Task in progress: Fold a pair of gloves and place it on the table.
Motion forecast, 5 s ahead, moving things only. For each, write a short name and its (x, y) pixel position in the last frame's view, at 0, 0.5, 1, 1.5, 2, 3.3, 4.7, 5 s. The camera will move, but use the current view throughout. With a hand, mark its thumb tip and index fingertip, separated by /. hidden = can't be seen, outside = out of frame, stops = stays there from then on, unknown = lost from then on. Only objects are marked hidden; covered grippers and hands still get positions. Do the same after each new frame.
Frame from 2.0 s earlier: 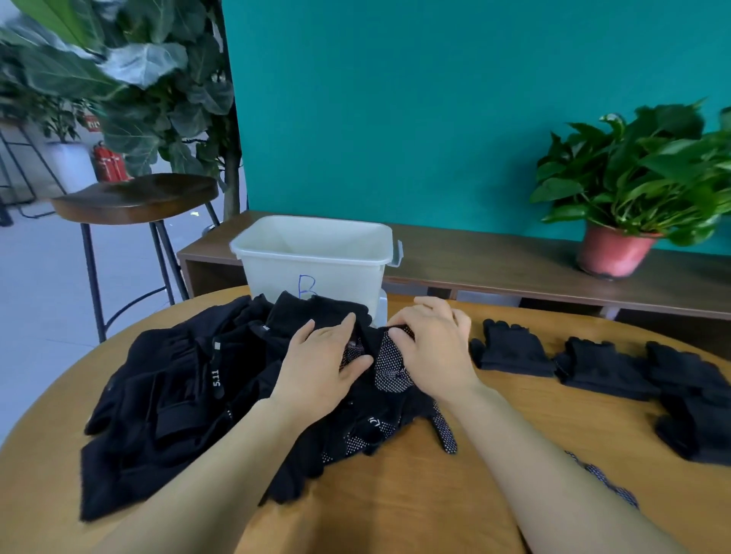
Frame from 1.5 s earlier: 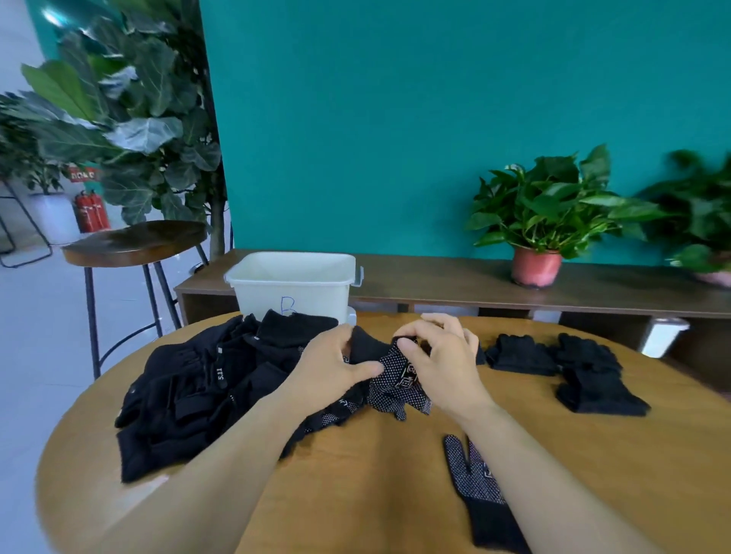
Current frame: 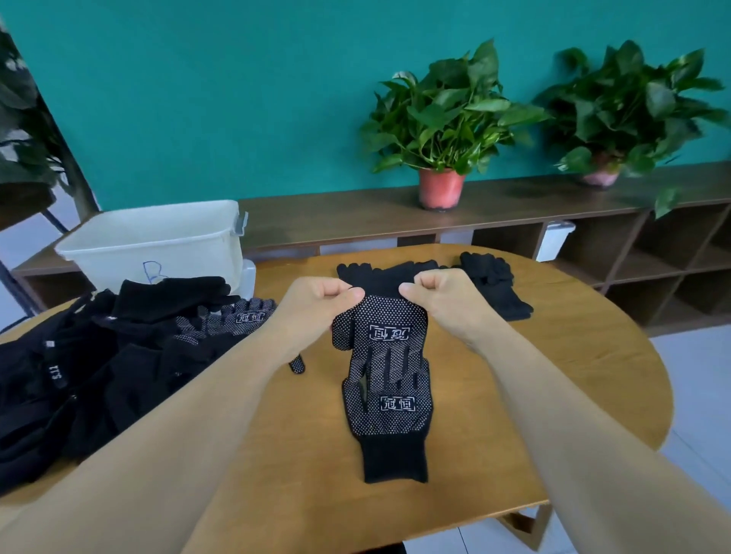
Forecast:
black dotted work glove: (386, 326) (396, 326) (395, 379) (393, 394) (391, 400) (395, 335) (394, 407) (391, 404)
left hand: (362, 290)/(369, 304) (376, 306)/(379, 317) (375, 388)/(370, 389) (369, 439)/(366, 438) (354, 438)/(369, 435) (380, 328)/(374, 346) (361, 451)/(379, 437) (350, 432)/(375, 410)
right hand: (400, 286)/(428, 303) (410, 304)/(436, 312) (417, 391)/(428, 400) (422, 457)/(401, 429) (437, 448)/(403, 419) (414, 345)/(418, 360) (430, 436)/(407, 429) (439, 419)/(414, 407)

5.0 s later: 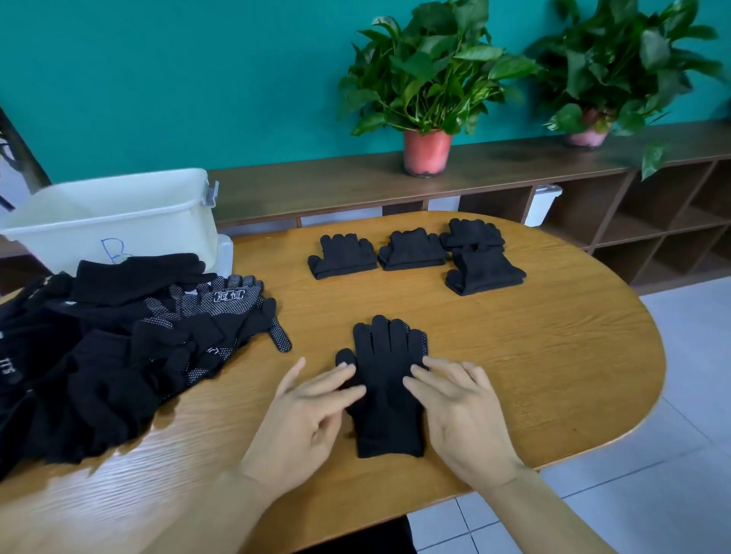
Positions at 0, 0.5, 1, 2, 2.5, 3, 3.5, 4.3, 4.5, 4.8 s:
black dotted work glove: (386, 383) (386, 383) (386, 383) (388, 382) (389, 396) (385, 368) (385, 362) (391, 302) (391, 298) (390, 307)
black dotted work glove: hidden hidden hidden (390, 388) (393, 409) (385, 374) (385, 367) (391, 307) (391, 303) (392, 309)
left hand: (342, 410)/(368, 386) (400, 440)/(378, 350) (383, 432)/(369, 364) (376, 438)/(377, 433) (377, 460)/(380, 409) (366, 379)/(344, 336) (371, 409)/(372, 366) (392, 336)/(386, 303) (392, 331)/(387, 299) (351, 350)/(348, 319)
right hand: (435, 392)/(409, 380) (400, 377)/(401, 330) (384, 405)/(389, 358) (394, 454)/(400, 403) (410, 436)/(401, 404) (402, 368)/(412, 349) (398, 408)/(398, 371) (405, 330)/(398, 302) (402, 323)/(396, 297) (403, 331)/(407, 309)

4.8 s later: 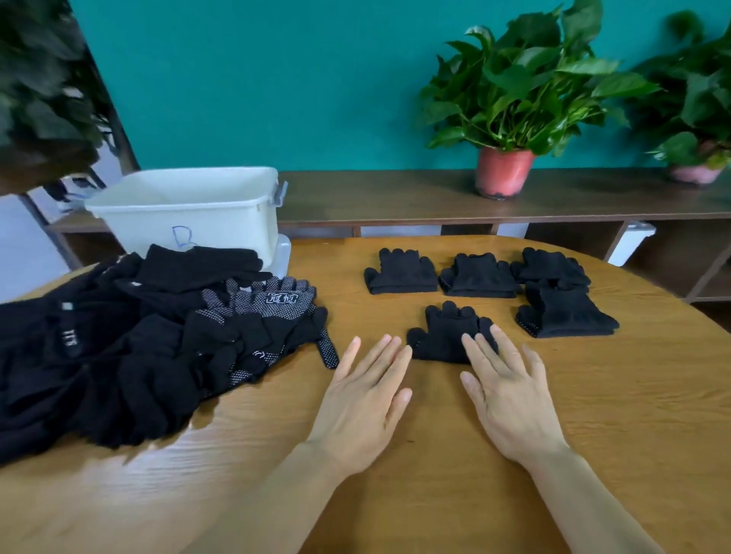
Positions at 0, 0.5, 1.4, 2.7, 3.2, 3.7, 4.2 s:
black dotted work glove: hidden (247, 327) (268, 306) (369, 344) (382, 420) (392, 435) (392, 435)
left hand: (406, 382)/(405, 345) (244, 370)/(254, 347) (251, 319)/(256, 284) (341, 291)/(342, 312) (350, 486)/(365, 473) (358, 455)/(371, 404) (373, 498)/(369, 412)
right hand: (466, 369)/(470, 343) (324, 353)/(327, 333) (281, 285)/(264, 283) (382, 283)/(411, 314) (407, 496)/(394, 483) (419, 445)/(407, 397) (376, 467)/(399, 401)

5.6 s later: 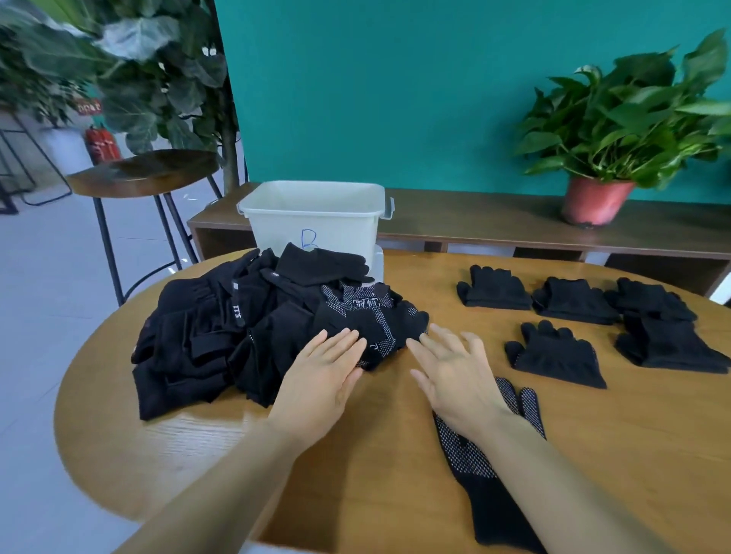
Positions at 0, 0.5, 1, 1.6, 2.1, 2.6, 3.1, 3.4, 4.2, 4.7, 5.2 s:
black dotted work glove: (368, 329) (368, 329) (367, 321) (349, 256) (400, 331) (429, 358) (464, 413) (545, 428) (621, 430) (611, 463) (611, 463)
left hand: (358, 367)/(358, 347) (354, 319)/(359, 310) (355, 298)/(361, 290) (338, 206)/(348, 203) (390, 277)/(388, 269) (446, 309)/(418, 302) (475, 342)/(496, 351) (561, 395)/(588, 462) (618, 454)/(608, 459) (617, 464)/(611, 423) (622, 493)/(587, 422)
right hand: (418, 378)/(419, 345) (383, 348)/(385, 331) (377, 323)/(375, 322) (375, 203)/(379, 210) (449, 270)/(452, 279) (456, 282)/(471, 311) (514, 339)/(499, 318) (600, 383)/(594, 398) (676, 467)/(669, 469) (705, 486)/(651, 447) unknown

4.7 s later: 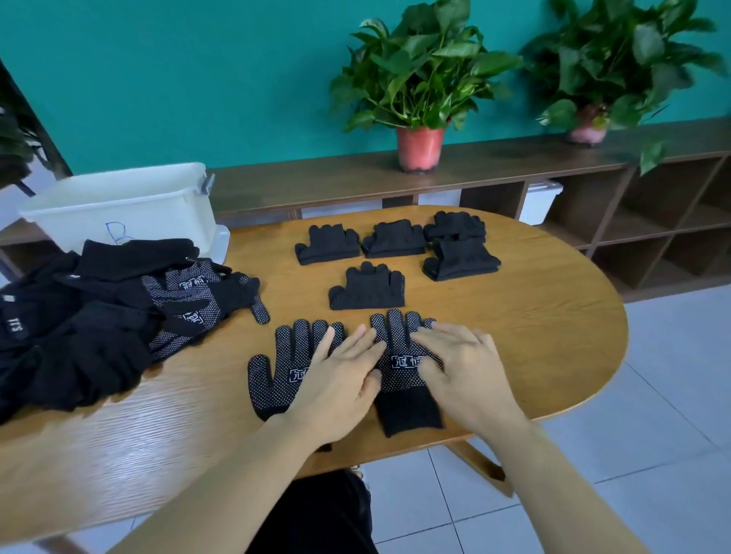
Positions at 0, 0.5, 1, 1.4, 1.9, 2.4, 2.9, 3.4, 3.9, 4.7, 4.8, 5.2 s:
black dotted work glove: hidden hidden hidden hidden (225, 292) (228, 291) (151, 255) (148, 327) (181, 329) (338, 309) (361, 292) (400, 256)
left hand: (379, 362)/(386, 332) (379, 382)/(370, 336) (302, 347)/(304, 310) (166, 372)/(184, 353) (229, 315)/(225, 298) (228, 298)/(234, 306) (117, 210)/(135, 217) (105, 260)/(130, 280) (194, 297)/(167, 308) (314, 276)/(319, 287) (340, 257)/(346, 269) (383, 225)/(387, 231)

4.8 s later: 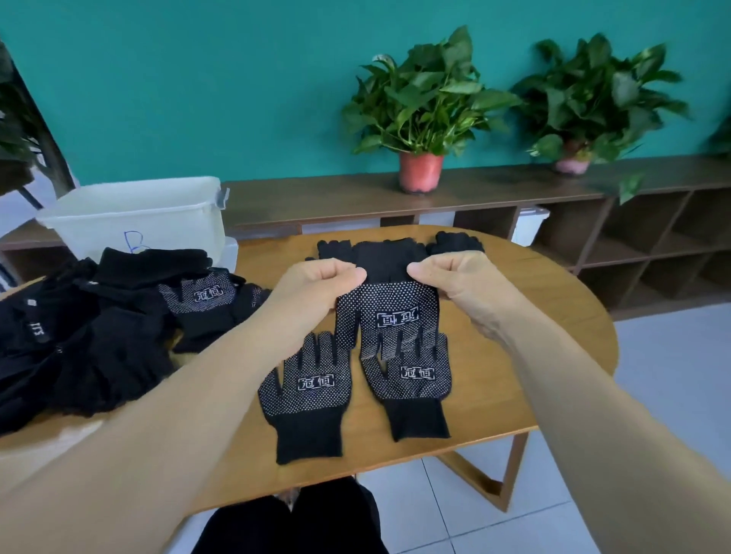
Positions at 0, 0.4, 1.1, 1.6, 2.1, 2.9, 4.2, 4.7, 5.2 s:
black dotted work glove: (409, 383) (409, 383) (409, 383) (409, 383) (409, 383) hidden (414, 385) (413, 363) (408, 355)
black dotted work glove: (388, 303) (416, 271) (417, 311) (411, 361) (408, 371) (407, 366) (409, 376) (410, 358) (409, 355)
left hand: (371, 270)/(374, 281) (401, 243)/(404, 248) (401, 304)/(403, 306) (388, 405)/(388, 408) (373, 398)/(386, 402) (402, 387)/(394, 338) (395, 422)/(398, 417) (398, 386)/(394, 370) (380, 370)/(365, 328)
right hand: (404, 266)/(403, 288) (433, 242)/(430, 260) (433, 314)/(452, 330) (440, 402)/(423, 391) (445, 402)/(418, 390) unknown

